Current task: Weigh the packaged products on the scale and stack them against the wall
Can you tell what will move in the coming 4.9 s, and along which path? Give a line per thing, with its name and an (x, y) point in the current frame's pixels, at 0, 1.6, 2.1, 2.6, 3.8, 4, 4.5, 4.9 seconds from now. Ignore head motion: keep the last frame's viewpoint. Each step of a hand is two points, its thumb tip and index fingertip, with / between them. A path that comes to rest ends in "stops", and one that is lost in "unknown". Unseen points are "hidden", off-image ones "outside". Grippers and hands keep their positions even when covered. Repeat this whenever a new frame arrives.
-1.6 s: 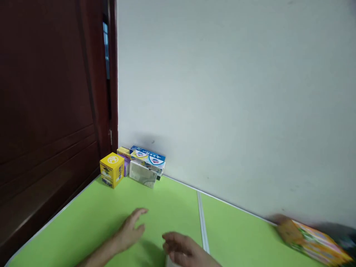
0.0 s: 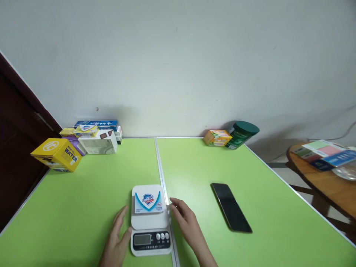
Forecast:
white and blue soap box: (148, 201) (164, 202) (232, 153) (223, 129) stops
white and yellow soap box: (86, 131) (86, 131) (86, 131) (86, 131) (86, 131) (88, 133) (93, 133) (137, 187)
right hand: (171, 204)/(167, 200) (181, 226)/(182, 200) (260, 158)/(252, 149) (238, 130)/(237, 126) (132, 184)/(128, 179) (98, 149)/(99, 145) (91, 133)/(92, 130) (147, 203)/(148, 184)

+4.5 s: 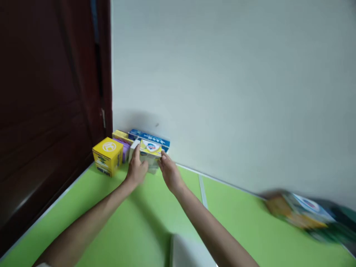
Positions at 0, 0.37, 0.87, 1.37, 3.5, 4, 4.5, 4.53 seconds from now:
white and yellow soap box: (151, 148) (197, 254) outside outside (325, 211) stops
white box with brown squares: (148, 161) (148, 161) (148, 161) (148, 161) (148, 161) (150, 159) (187, 209) (195, 220)
left hand: (145, 160)/(141, 143) outside/(178, 244) outside/(166, 264) outside (148, 208)/(147, 189) (141, 161)/(133, 148) (166, 237)/(155, 200) (171, 250)/(159, 210)
right hand: (161, 153)/(156, 148) outside/(223, 264) outside outside outside/(187, 252) (160, 172)/(163, 158) (216, 250)/(211, 203) (228, 266)/(221, 213)

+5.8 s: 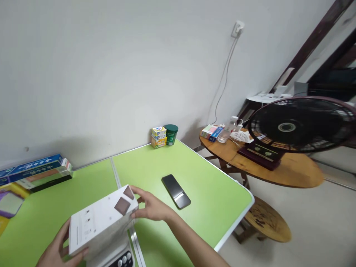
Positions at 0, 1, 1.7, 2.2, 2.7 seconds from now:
white box with brown squares: (103, 222) (176, 141) stops
right hand: (130, 220)/(124, 187) (175, 146)/(183, 143) (154, 209)/(147, 207) unknown

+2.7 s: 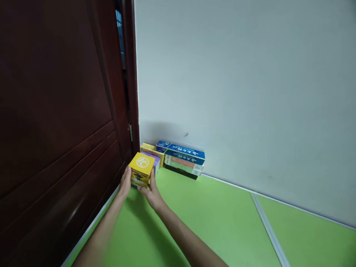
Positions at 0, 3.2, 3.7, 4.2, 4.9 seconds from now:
purple tissue pack: (154, 161) (154, 161) (154, 161) (150, 163) outside

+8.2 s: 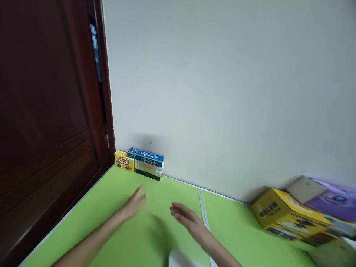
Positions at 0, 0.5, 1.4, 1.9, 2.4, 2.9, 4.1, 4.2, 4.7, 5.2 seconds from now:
blue toothpaste box: (146, 156) (145, 155) outside outside outside outside outside stops
pink toothpaste box: (149, 166) (149, 166) (149, 166) (149, 166) (149, 166) (149, 166) (149, 166) (149, 166) (150, 161) (162, 165)
left hand: (149, 201)/(148, 191) (130, 157)/(130, 150) outside/(136, 247) outside/(128, 239) outside outside outside/(183, 260) (162, 228)/(164, 216) (138, 161)/(138, 152) (147, 168)/(147, 156)
right hand: (176, 218)/(171, 209) (158, 164)/(158, 157) outside outside outside outside outside/(196, 266) (190, 238)/(182, 221) (162, 164)/(162, 163) (174, 170)/(178, 165)

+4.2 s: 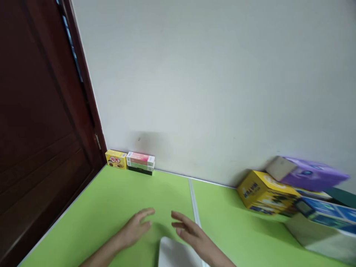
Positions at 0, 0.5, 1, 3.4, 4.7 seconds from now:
pink toothpaste box: (141, 158) (143, 159) (154, 162) outside hidden
left hand: (152, 221)/(155, 210) (130, 160)/(129, 150) (137, 165)/(138, 154) unknown
right hand: (177, 227)/(171, 212) (153, 159)/(154, 158) (162, 165)/(167, 160) outside unknown

